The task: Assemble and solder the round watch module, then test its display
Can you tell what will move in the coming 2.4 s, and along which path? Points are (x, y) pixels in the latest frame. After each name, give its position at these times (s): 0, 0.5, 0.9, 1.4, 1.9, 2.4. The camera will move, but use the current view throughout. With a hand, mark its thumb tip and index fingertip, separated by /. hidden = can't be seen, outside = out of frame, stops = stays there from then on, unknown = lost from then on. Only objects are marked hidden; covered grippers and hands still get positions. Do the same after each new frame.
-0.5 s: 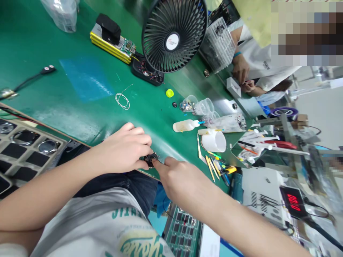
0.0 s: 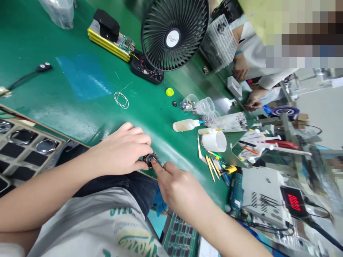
thin metal tweezers: (160, 163) (159, 164) (159, 164) (161, 162) (177, 135) (182, 136)
left hand: (147, 165)/(148, 155) (148, 163)/(148, 156) (149, 162)/(148, 155) (149, 163)/(145, 156) (148, 161)/(148, 154) (149, 160)/(153, 150)
right hand: (160, 174)/(151, 159) (158, 173)/(153, 156) (158, 173)/(152, 156) (161, 173)/(158, 158) (177, 143)/(171, 135) (184, 142)/(181, 140)

